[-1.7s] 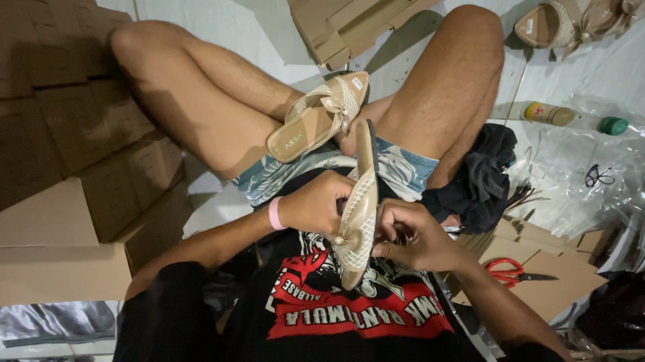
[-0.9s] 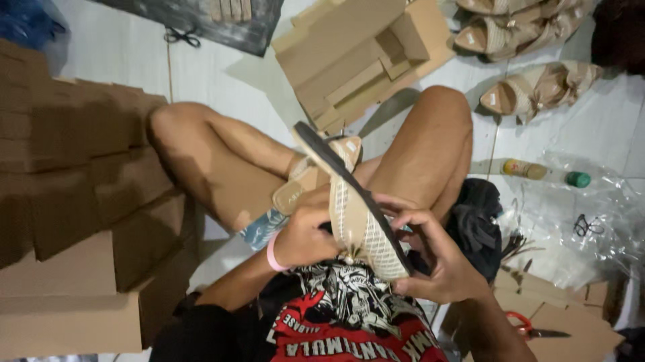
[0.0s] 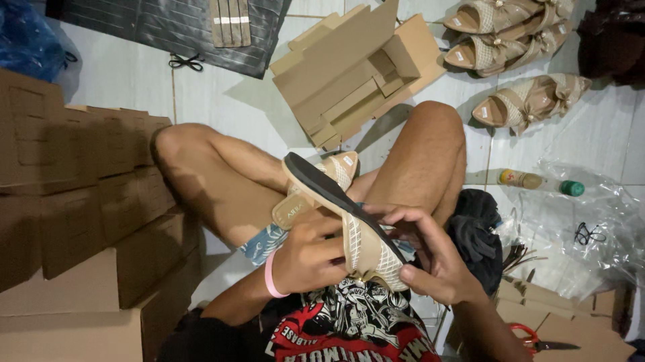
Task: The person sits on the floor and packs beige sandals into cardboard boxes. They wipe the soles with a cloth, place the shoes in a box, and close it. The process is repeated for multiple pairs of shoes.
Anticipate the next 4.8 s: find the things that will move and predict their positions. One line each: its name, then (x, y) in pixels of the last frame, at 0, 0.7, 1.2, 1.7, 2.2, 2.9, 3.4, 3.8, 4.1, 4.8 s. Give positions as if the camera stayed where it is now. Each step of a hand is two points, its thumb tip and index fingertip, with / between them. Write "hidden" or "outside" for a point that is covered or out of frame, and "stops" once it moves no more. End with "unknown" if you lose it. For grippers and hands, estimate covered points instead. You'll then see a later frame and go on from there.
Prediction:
beige sandal with bow: (351, 223) (347, 224) (367, 249) (367, 250) (371, 256) (354, 231) (336, 197) (332, 193) (337, 200) (341, 217)
small blue lighter: hidden hidden hidden hidden hidden hidden (411, 238) (391, 234) (381, 244) (377, 237)
left hand: (359, 257)/(368, 241) (359, 259)/(365, 240) (369, 269)/(363, 240) (378, 278)/(357, 255) (373, 271)/(370, 246) (353, 250)/(350, 239) (340, 227)/(331, 223) (339, 226)/(337, 222) (352, 237)/(349, 228) (359, 244)/(359, 230)
right hand: (403, 269)/(388, 223) (394, 272)/(392, 231) (390, 286)/(393, 258) (377, 292)/(397, 266) (405, 259)/(410, 238) (503, 233)/(514, 221) (424, 221)/(395, 225) (392, 238)/(378, 237) (381, 228)/(383, 255) (380, 222)/(380, 249)

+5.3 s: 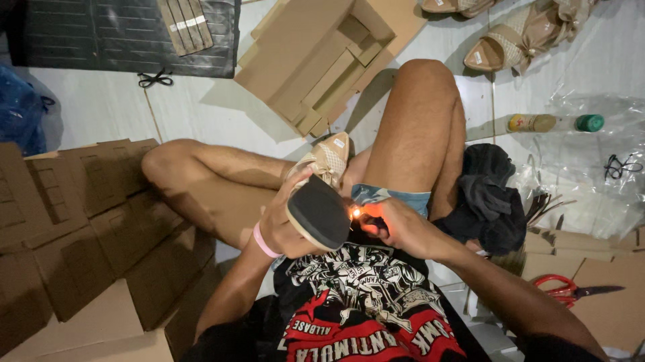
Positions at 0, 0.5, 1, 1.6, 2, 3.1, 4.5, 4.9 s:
beige sandal with bow: (319, 212) (311, 223) (319, 212) (311, 223) (323, 217) (366, 245) (362, 248) (361, 252)
small blue lighter: (371, 223) (365, 217) (369, 224) (365, 211) (370, 225) hidden hidden hidden
left hand: (340, 239)/(341, 225) (331, 243)/(341, 227) (338, 238)/(343, 221) (328, 241)/(342, 222) (337, 239)/(345, 231) (347, 245)/(357, 243) (365, 272)/(359, 247) (375, 260)/(342, 226)
right hand: (376, 212)/(368, 223) (364, 197)/(373, 232) (376, 230)/(365, 205) (369, 197)/(372, 229) (376, 215)/(370, 218) (395, 261)/(394, 237) (383, 276)/(391, 260) (380, 285)/(405, 251)

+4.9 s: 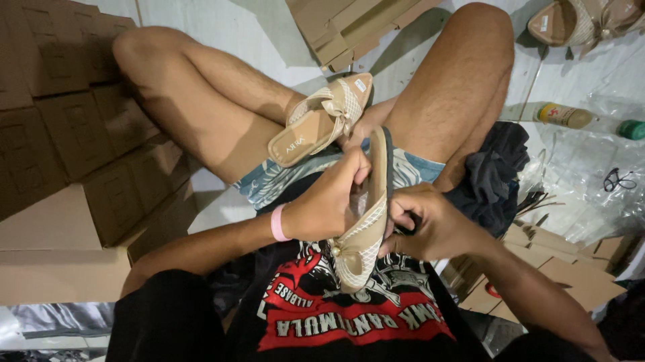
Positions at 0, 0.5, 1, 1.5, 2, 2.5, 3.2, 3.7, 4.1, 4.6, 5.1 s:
beige sandal with bow: (368, 213) (364, 215) (363, 210) (366, 216) (361, 214) (356, 212) (359, 214) (366, 206) (370, 215) (369, 213) (343, 150)
left hand: (383, 226)/(356, 181) (376, 231)/(355, 188) (368, 226)/(351, 189) (368, 248)/(366, 208) (371, 239)/(361, 203) (361, 245)/(380, 189) (370, 258)/(387, 205) (362, 231)/(378, 200) (368, 234)/(364, 213) (371, 230)/(362, 205) (351, 172)/(310, 127)
right hand: (378, 250)/(416, 223) (375, 247)/(410, 223) (375, 243)/(400, 225) (374, 247)/(401, 231) (371, 249)/(395, 230) (365, 245)/(387, 228) (367, 256)/(391, 224) (383, 234)/(398, 212) (387, 240)/(399, 215) (382, 241)/(392, 210) (386, 225)/(394, 162)

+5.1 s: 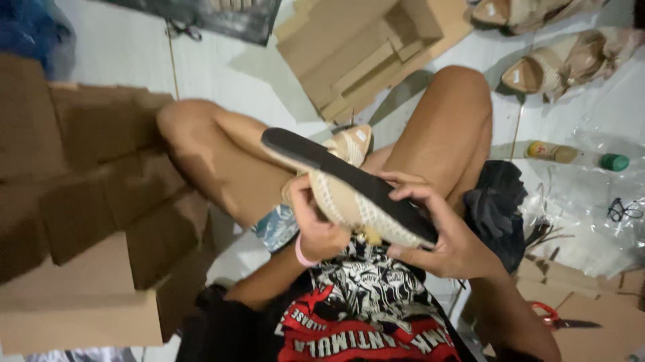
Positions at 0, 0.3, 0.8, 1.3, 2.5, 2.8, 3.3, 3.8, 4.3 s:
beige sandal with bow: (348, 191) (349, 184) (338, 199) (338, 197) (341, 180) (339, 177) (339, 171) (361, 155) (392, 147)
left hand: (357, 209)/(319, 173) (360, 205)/(294, 141) (375, 229)/(275, 169) (372, 231)/(279, 160) (381, 218)/(305, 136) (377, 212)/(306, 137) (370, 199)/(298, 132) (327, 182)/(290, 113) (380, 171)/(339, 61)
right hand: (390, 256)/(393, 199) (394, 254)/(401, 193) (401, 265)/(397, 203) (398, 266)/(398, 202) (382, 252)/(394, 195) (378, 251)/(389, 193) (378, 248)/(384, 188) (435, 211)/(396, 180) (426, 171)/(374, 190)

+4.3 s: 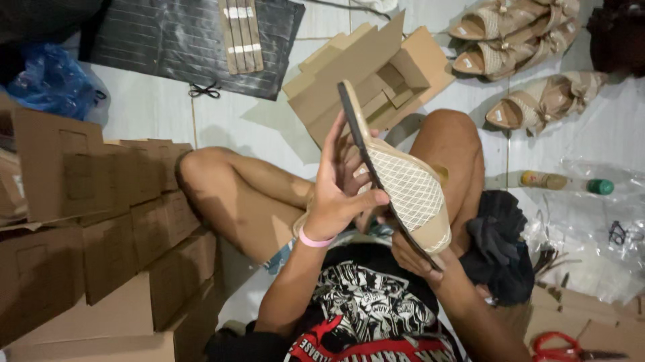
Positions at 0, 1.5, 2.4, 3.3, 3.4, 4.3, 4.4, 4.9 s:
beige sandal with bow: (395, 181) (458, 135) (465, 129) (465, 122) (467, 124) (483, 126) (483, 127) (477, 126)
beige sandal with bow: hidden (347, 185) (367, 162) (356, 207) (359, 209) (387, 99) (389, 99) (393, 96)
left hand: (387, 201)/(345, 112) (344, 229)/(322, 191) (363, 242)/(353, 184) (345, 206)/(361, 202) (344, 206)/(363, 203) (349, 125)/(362, 97) (342, 119)/(361, 88) (346, 123)/(360, 98)
right hand: (428, 201)/(381, 221) (459, 180)/(455, 167) (469, 179)/(459, 162) (473, 176)/(456, 166) (470, 175)/(463, 161) (488, 177)/(456, 165) (486, 176)/(451, 163) (482, 169)/(442, 159)

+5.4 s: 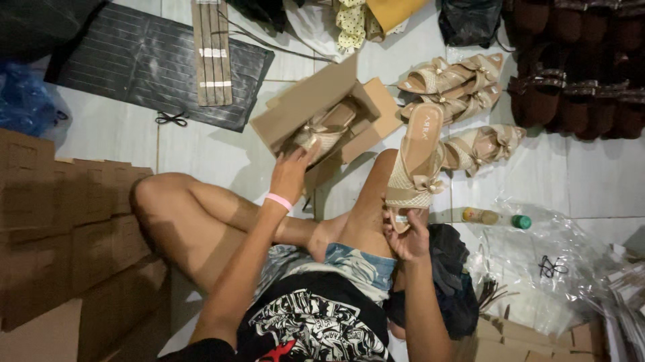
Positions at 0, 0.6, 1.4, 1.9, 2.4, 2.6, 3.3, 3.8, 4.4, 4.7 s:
beige sandal with bow: (415, 168) (401, 165) (368, 168) (305, 138) (309, 143) (298, 144) stops
beige sandal with bow: (321, 134) (309, 146) (309, 146) hidden hidden hidden hidden hidden hidden hidden
cardboard shoe box with lid: (317, 121) (298, 128) (320, 132) (320, 132) (324, 132) (320, 132) (319, 128) (320, 131) (314, 131) (310, 143)
left hand: (301, 173)/(316, 145) (270, 170)/(251, 142) (267, 166)/(251, 131) (285, 160)/(301, 135) (293, 169)/(296, 150) (286, 169)/(282, 154) (272, 162)/(265, 133) (289, 166)/(267, 132) stops
right hand: (414, 211)/(396, 194) (430, 213)/(386, 196) (404, 211)/(406, 183) (361, 149)/(333, 138) (363, 149)/(357, 141) (372, 146)/(366, 135) (367, 161)/(360, 129) (354, 153)/(361, 125) (297, 105)/(289, 61) (312, 148)/(296, 128)

